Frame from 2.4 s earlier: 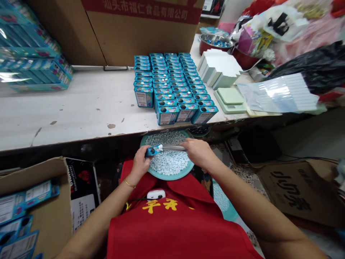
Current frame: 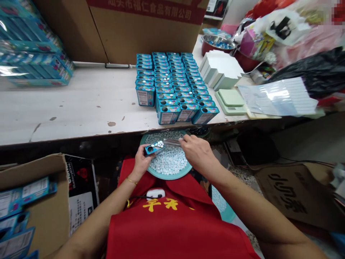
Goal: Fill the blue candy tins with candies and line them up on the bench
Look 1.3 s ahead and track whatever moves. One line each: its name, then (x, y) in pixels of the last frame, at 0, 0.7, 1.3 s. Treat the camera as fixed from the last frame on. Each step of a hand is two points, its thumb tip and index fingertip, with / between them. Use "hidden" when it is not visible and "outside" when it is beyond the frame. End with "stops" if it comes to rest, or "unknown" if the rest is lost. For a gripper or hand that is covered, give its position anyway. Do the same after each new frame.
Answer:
narrow metal scoop: (174, 142) (165, 147) (163, 144)
left hand: (155, 154)/(150, 146) (154, 154)/(148, 146) (148, 153)/(144, 145)
right hand: (185, 146)/(182, 144) (177, 148)/(174, 147) (178, 147)/(171, 143)

